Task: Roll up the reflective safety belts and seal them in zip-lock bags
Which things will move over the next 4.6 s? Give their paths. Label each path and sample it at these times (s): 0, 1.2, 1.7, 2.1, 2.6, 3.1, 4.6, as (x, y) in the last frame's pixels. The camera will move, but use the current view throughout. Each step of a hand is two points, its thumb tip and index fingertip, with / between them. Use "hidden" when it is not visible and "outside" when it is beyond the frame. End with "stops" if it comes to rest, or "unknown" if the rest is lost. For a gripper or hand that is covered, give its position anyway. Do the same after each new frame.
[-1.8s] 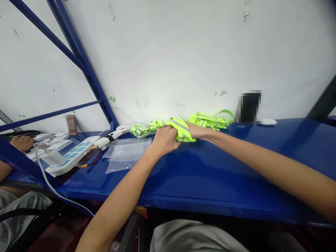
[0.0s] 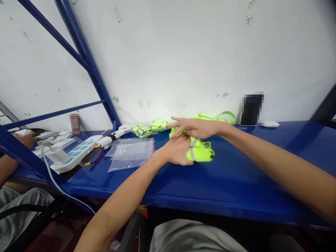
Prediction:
neon reflective safety belt: (196, 148) (170, 122) (173, 120) (177, 123) (179, 124) (195, 147) (196, 146)
clear zip-lock bag: (132, 155) (132, 155) (132, 155) (132, 155) (132, 155) (141, 150) (166, 144)
left hand: (192, 159)/(197, 144) (172, 123)/(175, 117) (181, 128)/(183, 124) (178, 131)/(181, 125) (169, 127)/(166, 128) (157, 165)/(159, 140) (195, 162)/(195, 130)
right hand: (187, 132)/(171, 135) (174, 109)/(166, 116) (167, 128)/(170, 112) (171, 129)/(171, 118) (173, 127)/(175, 118) (196, 160)/(191, 139) (197, 158)/(194, 139)

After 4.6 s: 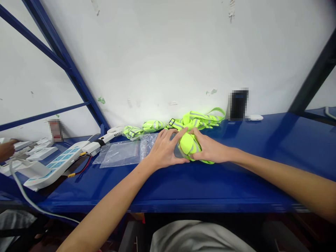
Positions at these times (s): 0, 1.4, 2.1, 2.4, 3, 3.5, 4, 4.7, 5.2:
neon reflective safety belt: (190, 145) (186, 152) (190, 154) (188, 152) (185, 151) (184, 147) (185, 145) (178, 147) (178, 147)
clear zip-lock bag: (158, 146) (157, 150) (159, 150) (159, 148) (159, 146) (159, 145) (167, 145) (173, 147) (175, 147)
left hand: (190, 162)/(187, 129) (191, 169)/(186, 141) (192, 170)/(191, 147) (191, 168)/(188, 143) (188, 167)/(186, 141) (190, 156)/(187, 132) (187, 156)/(184, 136) (183, 155)/(183, 134) (190, 156)/(189, 137)
right hand: (191, 158)/(187, 138) (189, 163)/(187, 146) (198, 164)/(182, 151) (189, 165)/(181, 147) (188, 161)/(177, 147) (185, 154)/(178, 146) (186, 147)/(181, 139) (188, 148)/(182, 145) (189, 151)/(186, 149)

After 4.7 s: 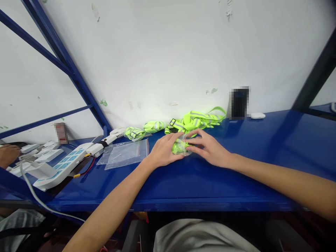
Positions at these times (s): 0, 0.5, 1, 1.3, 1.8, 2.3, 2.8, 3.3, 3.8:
neon reflective safety belt: (178, 147) (179, 147) (169, 147) (175, 143) (178, 139) (180, 142) (182, 144) (184, 144) (181, 147)
clear zip-lock bag: (173, 147) (175, 147) (171, 148) (176, 144) (178, 138) (181, 141) (182, 142) (183, 143) (181, 145)
left hand: (184, 154)/(184, 134) (190, 156)/(189, 136) (191, 156)/(191, 143) (187, 149)/(188, 133) (172, 132)/(174, 135) (171, 132)/(179, 134) (178, 130)/(185, 133) (179, 132)/(187, 136) (180, 133)/(185, 144)
right hand: (188, 147)/(183, 145) (189, 150)/(187, 149) (189, 151)/(191, 158) (192, 146)/(185, 147) (193, 143)/(189, 131) (196, 142)/(190, 131) (190, 152)/(180, 134) (195, 153)/(197, 144) (195, 151)/(200, 156)

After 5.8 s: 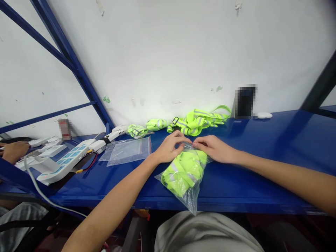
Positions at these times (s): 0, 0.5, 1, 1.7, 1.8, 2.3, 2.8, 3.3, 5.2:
left hand: (184, 144)/(192, 143) (181, 146)/(185, 143) (185, 142)/(183, 146) (188, 143)/(187, 146) (189, 144)/(187, 146) (190, 143)/(188, 145) (191, 143)/(190, 145) (194, 145)/(191, 147) (191, 142)/(190, 145)
right hand: (194, 145)/(194, 151) (193, 143)/(194, 150) (192, 145)/(194, 150) (193, 146)/(193, 152) (193, 146)/(193, 152) (193, 145)/(194, 151) (192, 145)/(193, 150) (192, 146)/(193, 150) (200, 146)/(213, 152)

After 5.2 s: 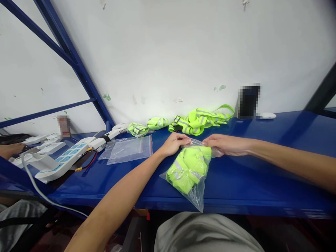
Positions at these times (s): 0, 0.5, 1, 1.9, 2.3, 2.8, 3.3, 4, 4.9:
neon reflective safety belt: (188, 168) (185, 174) (179, 181) (186, 185) (190, 180) (197, 178) (155, 107) (150, 115) (150, 115)
clear zip-lock bag: (188, 172) (186, 176) (180, 183) (188, 187) (192, 183) (200, 181) (154, 109) (150, 116) (150, 116)
neon reflective safety belt with black buckle: (198, 120) (198, 120) (198, 120) (198, 120) (198, 120) (198, 120) (198, 120) (198, 122) (197, 128)
left hand: (194, 141)/(192, 145) (191, 145)/(187, 150) (195, 152)/(191, 152) (200, 153)/(194, 155) (201, 150)/(184, 151) (203, 146)/(186, 151) (138, 101)/(142, 110) (175, 128)/(179, 123) (192, 142)/(188, 141)
right hand: (203, 146)/(217, 152) (200, 145)/(203, 151) (199, 144)/(203, 152) (197, 152)/(207, 157) (200, 151)/(213, 154) (204, 148)/(217, 150) (204, 138)/(206, 143) (212, 130)/(206, 124) (207, 131)/(200, 127)

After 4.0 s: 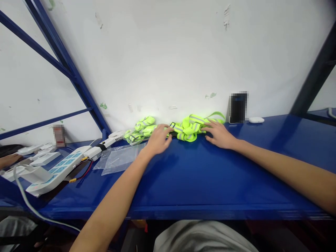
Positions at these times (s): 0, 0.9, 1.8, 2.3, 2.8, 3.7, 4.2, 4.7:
neon reflective safety belt with black buckle: (191, 129) (190, 135) (188, 143) (193, 150) (199, 131) (191, 136) (168, 116) (168, 111)
left hand: (170, 135)/(173, 130) (187, 148)/(182, 147) (177, 142)/(179, 133) (181, 149)/(178, 140) (174, 146)/(179, 143) (171, 116)/(172, 114) (161, 84)/(150, 70) (155, 59)/(155, 69)
right hand: (206, 136)/(201, 130) (200, 137)/(194, 133) (201, 140)/(193, 139) (206, 139)/(195, 139) (225, 109)/(223, 105) (178, 119)/(176, 116) (167, 79)/(165, 72) unknown

